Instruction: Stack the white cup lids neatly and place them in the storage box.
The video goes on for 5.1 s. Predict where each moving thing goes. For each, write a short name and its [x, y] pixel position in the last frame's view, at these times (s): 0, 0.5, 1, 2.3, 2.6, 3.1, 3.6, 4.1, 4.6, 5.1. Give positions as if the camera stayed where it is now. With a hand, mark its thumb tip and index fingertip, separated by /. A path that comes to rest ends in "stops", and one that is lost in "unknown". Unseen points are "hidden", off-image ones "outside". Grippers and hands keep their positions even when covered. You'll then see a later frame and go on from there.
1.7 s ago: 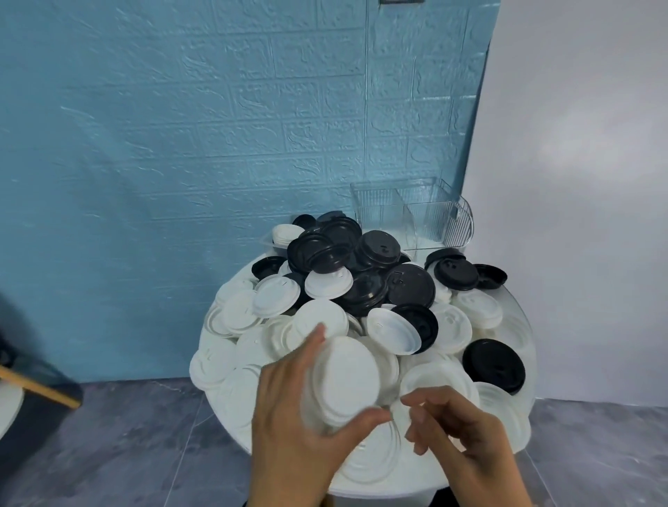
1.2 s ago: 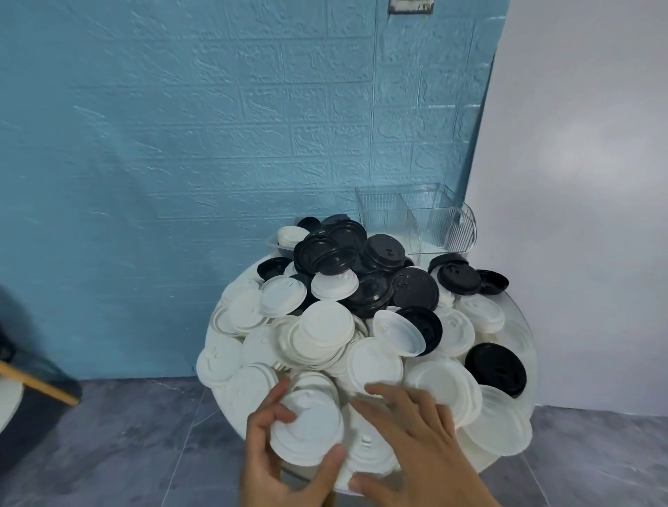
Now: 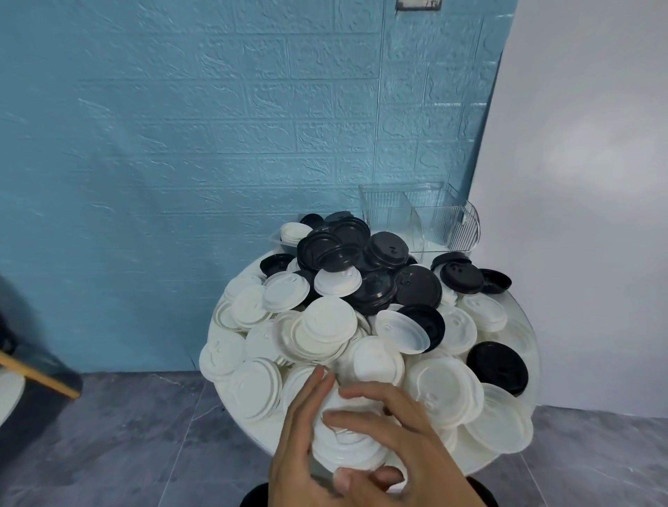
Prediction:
stack of white cup lids: hidden [331, 427] [342, 418] [375, 429] [388, 438] [371, 418] [371, 372] [369, 349] [338, 343] [346, 344]
white cup lid: [439, 390] [439, 390] [426, 372] [376, 417] hidden hidden hidden hidden hidden hidden
white cup lid: hidden hidden [475, 390] [475, 390] [475, 390] [475, 390] [475, 356] [382, 344] hidden hidden
white cup lid: [402, 331] [402, 331] [402, 331] [402, 331] [402, 331] [402, 331] [402, 331] [402, 331] [402, 331] [413, 322]

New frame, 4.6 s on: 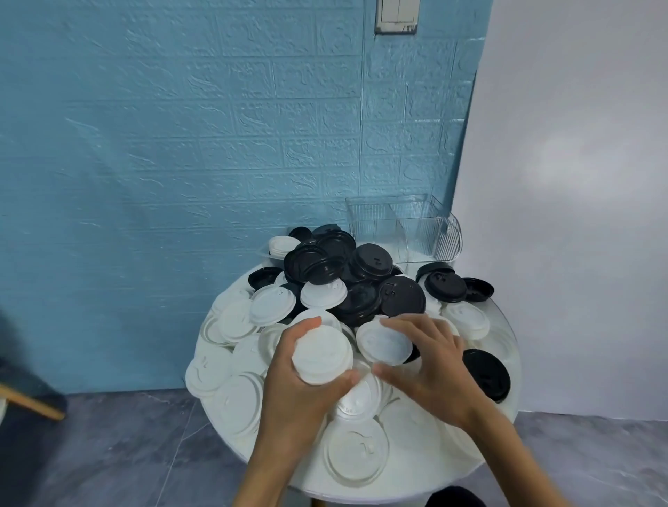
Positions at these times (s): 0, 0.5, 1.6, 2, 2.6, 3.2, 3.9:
stack of white cup lids: [322, 355] [329, 356] [313, 349] [284, 351] [314, 341] [312, 349] [312, 356]
white cup lid: [315, 319] [315, 319] [315, 319] [303, 326] [292, 323] hidden hidden
white cup lid: [360, 395] [360, 395] [360, 395] [360, 395] [360, 395] [360, 395] [338, 337]
left hand: [366, 382]/[327, 325] [372, 387]/[332, 323] [355, 381]/[315, 321] [326, 379]/[282, 319] [352, 365]/[311, 298] [349, 377]/[317, 334] [363, 382]/[323, 322]
right hand: [371, 368]/[375, 324] [388, 344]/[377, 341] [340, 309]/[333, 301] [312, 351]/[306, 297] [299, 364]/[302, 310] [346, 435]/[349, 352] [331, 368]/[336, 310]

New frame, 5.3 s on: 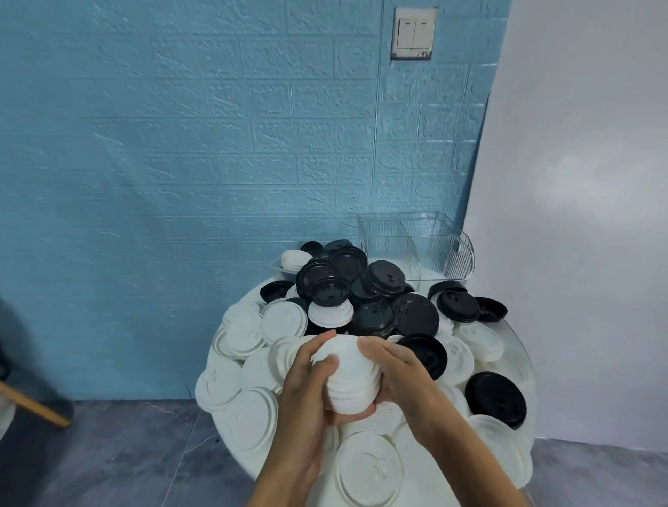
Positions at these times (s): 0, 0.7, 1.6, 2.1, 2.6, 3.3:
stack of white cup lids: [348, 373] [325, 371] [261, 370] [265, 372] [279, 371] [319, 387]
white cup lid: hidden [356, 352] [356, 352] [319, 362] [345, 316] [337, 345]
left hand: [334, 361]/[340, 336] [326, 361]/[320, 332] [267, 362]/[253, 338] [270, 365]/[253, 340] [280, 356]/[265, 331] [299, 341]/[309, 326]
right hand: [359, 340]/[340, 350] [388, 335]/[381, 331] [296, 393]/[315, 339] [305, 384]/[313, 359] [349, 331]/[351, 341] [360, 324]/[349, 332]

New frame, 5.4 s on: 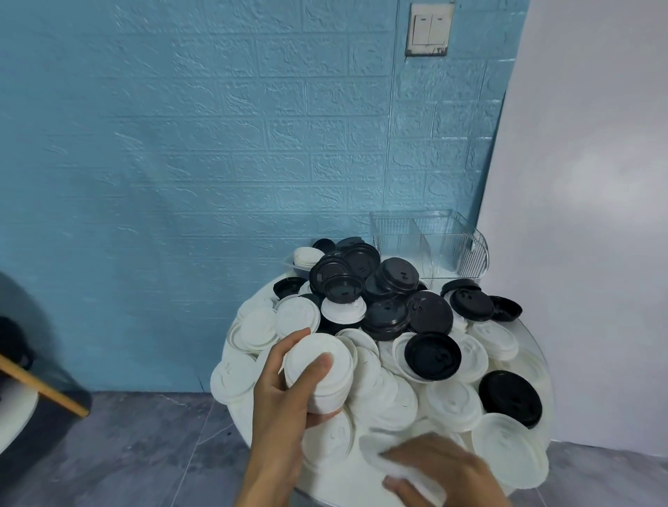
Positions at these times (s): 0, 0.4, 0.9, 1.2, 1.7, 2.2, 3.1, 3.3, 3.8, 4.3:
stack of white cup lids: [319, 372] [328, 358] [339, 346] [334, 359] [299, 360] [280, 375] [313, 389] [325, 384] [332, 380] [292, 378]
white cup lid: [400, 465] [385, 325] [336, 328] hidden hidden hidden hidden hidden hidden hidden
white cup lid: [328, 439] [328, 439] [328, 439] [328, 439] [328, 439] [328, 439] [322, 353] [327, 365] hidden hidden
left hand: [327, 361]/[311, 334] [334, 338]/[319, 317] [344, 317]/[335, 302] [342, 340]/[328, 314] [310, 341]/[290, 321] [286, 350]/[271, 335] [297, 341]/[320, 337] [319, 350]/[319, 327] [321, 350]/[325, 336] [277, 351]/[280, 340]
right hand: [396, 459]/[368, 475] [392, 303]/[387, 288] [335, 312]/[337, 307] [338, 321]/[334, 316] [356, 369]/[349, 350] [293, 490]/[303, 410] [308, 370]/[311, 321] [309, 387]/[310, 337] [346, 348]/[325, 344] [333, 410]/[333, 399]

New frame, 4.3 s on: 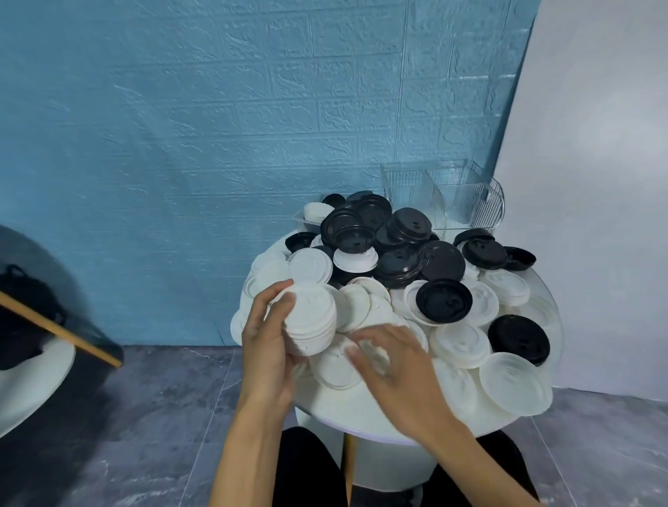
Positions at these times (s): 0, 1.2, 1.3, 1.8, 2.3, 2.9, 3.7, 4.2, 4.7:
stack of white cup lids: [308, 319] [339, 342] [335, 335] [318, 339] [278, 336] [277, 333] [310, 344] [313, 335] [237, 323]
white cup lid: [337, 364] [346, 320] [336, 323] hidden hidden hidden hidden hidden hidden
white cup lid: hidden [319, 294] [319, 294] [319, 294] [319, 294] [327, 265] [311, 305] [303, 316] hidden
left hand: [293, 295]/[295, 283] [339, 310]/[332, 298] [334, 316]/[329, 298] [321, 318]/[314, 300] [280, 315]/[272, 300] [278, 312]/[273, 296] [314, 307]/[308, 293] [314, 313]/[312, 291] [232, 304]/[222, 284]
right hand: [348, 346]/[347, 338] [358, 298]/[357, 293] [348, 303]/[348, 298] [347, 291]/[333, 300] [316, 343]/[308, 287] [337, 278]/[332, 270] [322, 293]/[325, 285] [314, 297]/[316, 288] [314, 319]/[310, 312]

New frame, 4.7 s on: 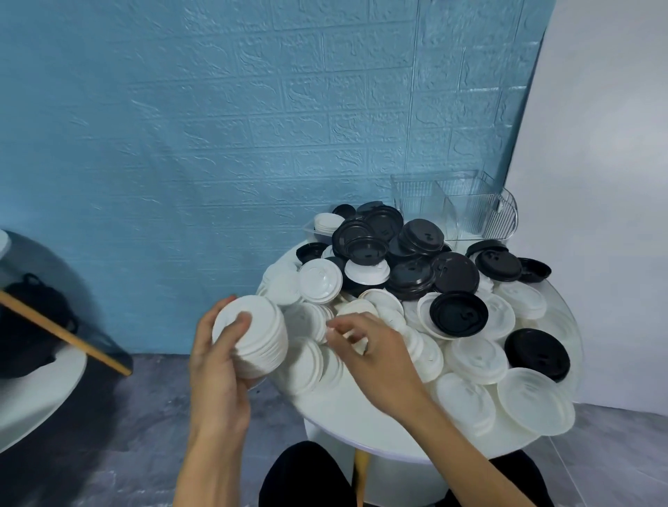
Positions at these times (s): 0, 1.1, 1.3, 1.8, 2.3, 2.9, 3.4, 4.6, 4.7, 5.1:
stack of white cup lids: [252, 336] [271, 367] [309, 373] [323, 361] [314, 360] [296, 353] [294, 353] [312, 358] stops
white cup lid: [299, 365] [328, 326] [315, 345] [322, 347] hidden hidden hidden hidden hidden hidden
white cup lid: [319, 280] [319, 280] [319, 280] [319, 280] [319, 280] [319, 280] [314, 281] [316, 334] [313, 339] [312, 344]
left hand: [247, 316]/[237, 296] [254, 334]/[264, 324] [299, 322]/[313, 319] [335, 338]/[318, 318] [324, 344]/[311, 318] [302, 334]/[288, 312] [299, 336]/[286, 312] [287, 310]/[305, 300] [306, 314]/[307, 300] [316, 340]/[304, 312]
right hand: [328, 332]/[324, 325] [318, 347]/[334, 302] [301, 367]/[306, 317] [315, 376]/[316, 319] [321, 358]/[311, 310] [313, 294]/[295, 258] [312, 300]/[302, 256] [304, 365]/[299, 306] [306, 368]/[297, 308] [308, 376]/[301, 312]

